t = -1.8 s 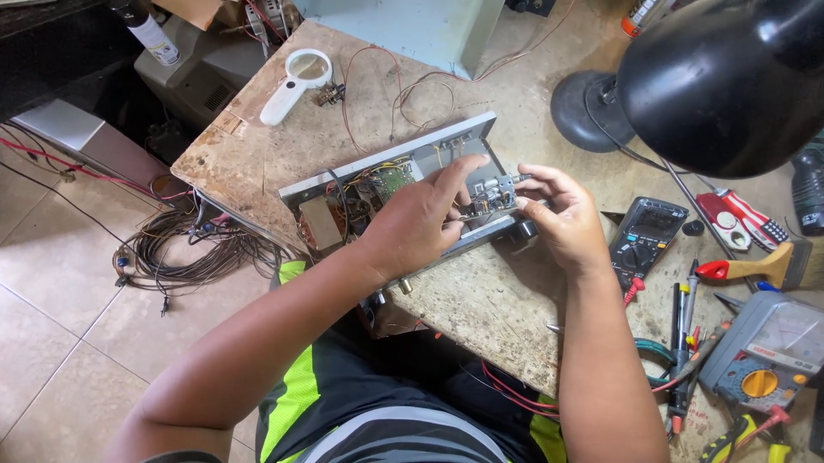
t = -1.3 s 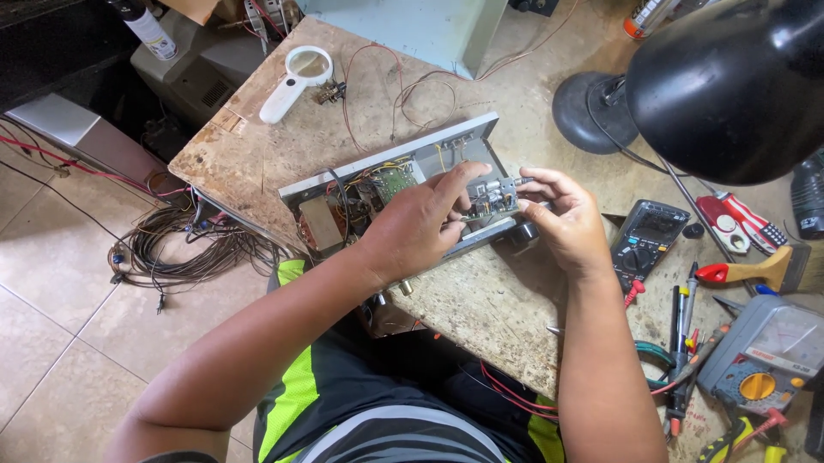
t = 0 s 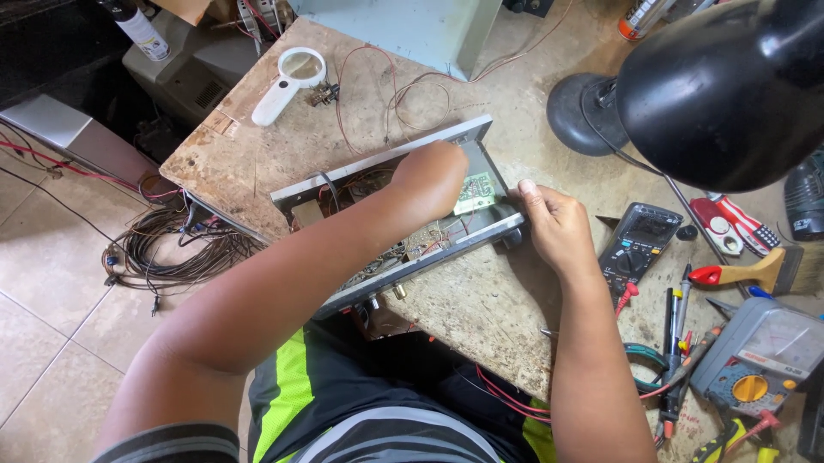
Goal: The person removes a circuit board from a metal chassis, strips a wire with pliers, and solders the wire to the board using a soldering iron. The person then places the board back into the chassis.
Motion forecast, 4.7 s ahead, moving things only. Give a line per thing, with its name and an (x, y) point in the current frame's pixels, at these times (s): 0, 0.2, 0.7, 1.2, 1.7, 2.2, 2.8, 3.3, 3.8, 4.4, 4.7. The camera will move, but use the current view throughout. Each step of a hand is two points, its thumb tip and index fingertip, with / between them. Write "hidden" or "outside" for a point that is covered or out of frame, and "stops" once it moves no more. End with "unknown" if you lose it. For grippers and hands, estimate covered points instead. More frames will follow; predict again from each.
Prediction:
small green circuit board: (472, 193) (474, 192) (469, 193) (469, 193) (469, 193) (469, 193) (469, 193) (469, 193) (469, 193) (484, 194) (493, 195)
left hand: (434, 199)/(442, 192) (440, 194)/(445, 191) (210, 97)/(158, 60) (140, 168)/(101, 158) (224, 120)/(187, 100) (233, 122)/(205, 107) (234, 123)/(208, 108) (234, 121)/(210, 109) (255, 185)/(252, 171) (473, 213)/(482, 158) (482, 218)/(493, 177)
right hand: (522, 179)/(507, 193) (523, 179)/(509, 191) (594, 189)/(593, 174) (504, 253)/(530, 235) (503, 253)/(524, 237) (507, 252)/(523, 232) (514, 256)/(532, 238) (509, 251)/(533, 235) (534, 218)/(548, 206) (512, 210)/(506, 192) (507, 209)/(500, 194)

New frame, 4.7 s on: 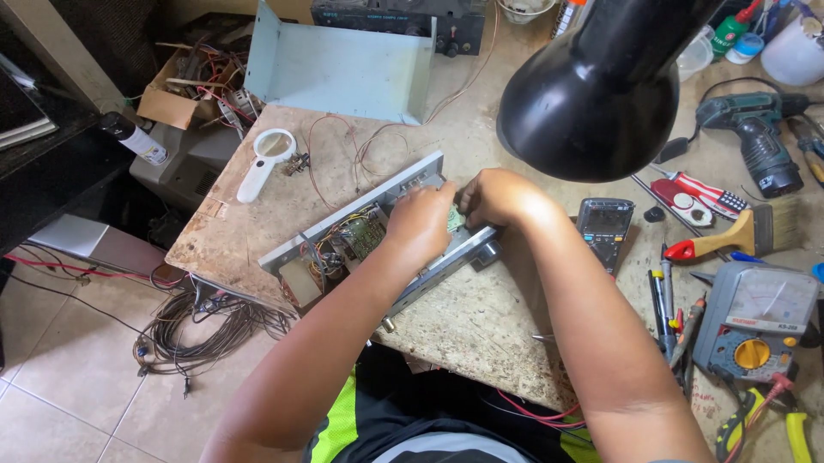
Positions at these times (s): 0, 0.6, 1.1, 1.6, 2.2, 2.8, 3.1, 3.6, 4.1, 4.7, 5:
small green circuit board: (455, 216) (449, 206) (447, 221) (449, 223) (446, 219) (442, 227) (442, 228) (449, 229) (445, 233) stops
left hand: (448, 239)/(449, 201) (439, 228)/(443, 177) (438, 243)/(443, 187) (442, 240)/(443, 192) (385, 244)/(385, 217) (405, 245)/(396, 208) (403, 243)/(395, 212) (404, 248)/(396, 218) (401, 251)/(394, 226) (400, 252)/(393, 226) (405, 258)/(399, 224)
right hand: (470, 226)/(461, 214) (474, 208)/(477, 209) (480, 226)/(478, 216) (475, 218)/(476, 211) (485, 213)/(487, 207) stops

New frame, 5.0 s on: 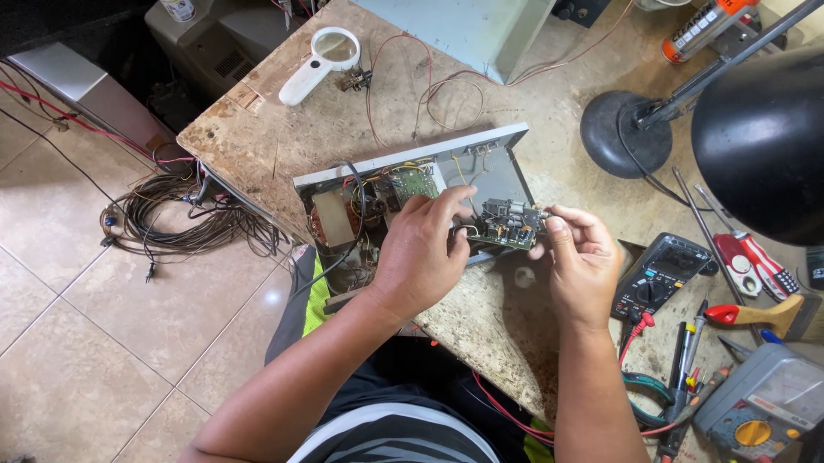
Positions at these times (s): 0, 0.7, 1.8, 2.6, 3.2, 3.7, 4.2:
small green circuit board: (507, 224) (518, 203) (492, 199) (499, 198) (500, 201) (503, 199) (494, 200)
left hand: (462, 233)/(473, 194) (466, 237)/(473, 189) (488, 224)/(460, 171) (480, 224)/(480, 157) (484, 228)/(480, 157) (484, 225)/(484, 153) (463, 222)/(433, 165)
right hand: (556, 219)/(560, 209) (554, 184)/(557, 178) (506, 226)/(504, 226) (534, 199)/(522, 192) (530, 201)/(521, 192) (518, 206)/(515, 201) (519, 200)/(521, 202)

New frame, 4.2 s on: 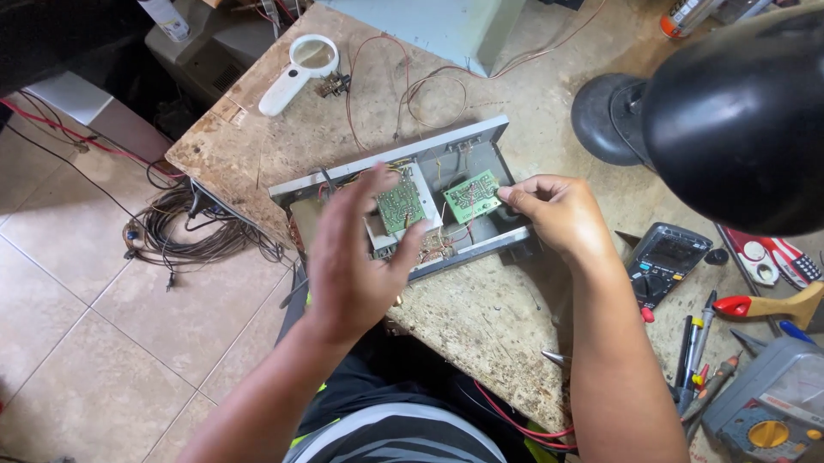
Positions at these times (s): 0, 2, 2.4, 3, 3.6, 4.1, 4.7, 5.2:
small green circuit board: (472, 197) (490, 203) stops
short thin wire: hidden hidden hidden (583, 395) (525, 356) (524, 360) (495, 336) (528, 338)
right hand: (501, 195)/(504, 197) outside outside (603, 408)/(600, 395) (725, 407)/outside (744, 430)/(785, 413) outside outside

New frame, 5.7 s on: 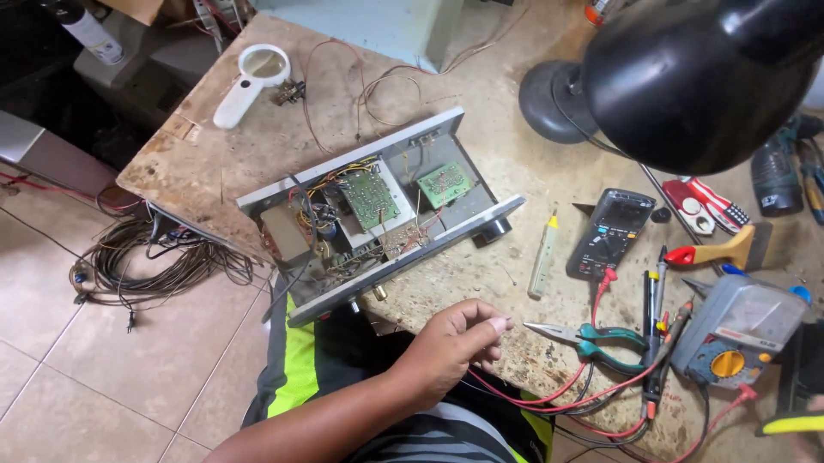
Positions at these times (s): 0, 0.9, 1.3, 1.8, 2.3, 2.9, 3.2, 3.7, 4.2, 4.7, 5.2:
yellow-handled wire stripper: (666, 401) (516, 363) (517, 364) (522, 366) (521, 371) (516, 378) (564, 356) (552, 344) (566, 355) (602, 351) (558, 350)
short thin wire: (507, 320) (502, 313) (507, 315) (500, 314) (498, 316) (482, 330) (479, 329) (482, 366) (509, 368) (541, 370) (510, 321)
left hand: (504, 326)/(504, 331) (497, 323)/(501, 308) (502, 323)/(509, 310) (499, 316)/(500, 310) (498, 319)/(498, 313) (513, 345)/(460, 346) (507, 335)/(457, 342) (491, 313)/(449, 328) (503, 327)/(470, 307) (542, 381)/(535, 370) (503, 330)/(506, 322)

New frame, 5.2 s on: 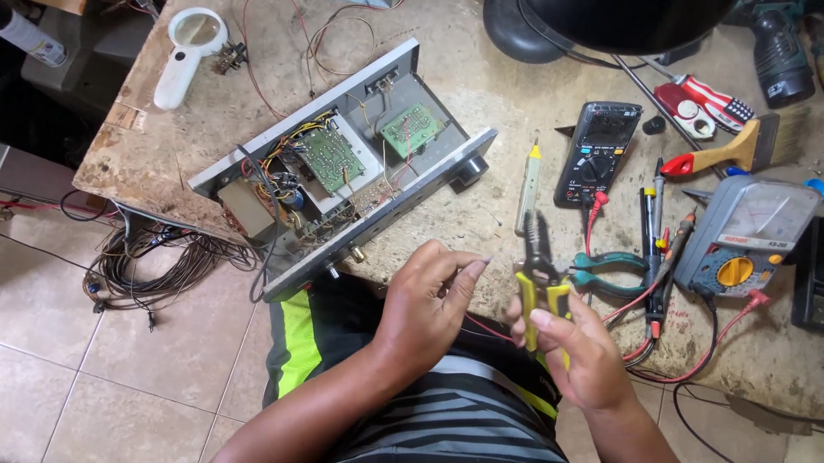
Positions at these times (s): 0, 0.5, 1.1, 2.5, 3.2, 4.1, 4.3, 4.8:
yellow-handled wire stripper: (542, 283) (511, 302) (512, 306) (509, 301) (504, 305) (495, 315) (509, 303) (502, 303)
short thin wire: (485, 261) (481, 254) (480, 256) (483, 259) (466, 245) (453, 245) (465, 251) (470, 251)
left hand: (478, 271)/(482, 263) (477, 259)/(481, 252) (477, 260)/(481, 255) (474, 266)/(478, 258) (459, 250)/(473, 252) (449, 252)/(453, 251) (460, 255)/(463, 253) (466, 254)/(471, 254)
right hand: (539, 318)/(518, 284) (509, 335)/(492, 319) (501, 333)/(499, 337) (516, 336)/(486, 321) (514, 333)/(482, 322) (504, 341)/(472, 331) (513, 334)/(485, 325) (504, 329)/(479, 326)

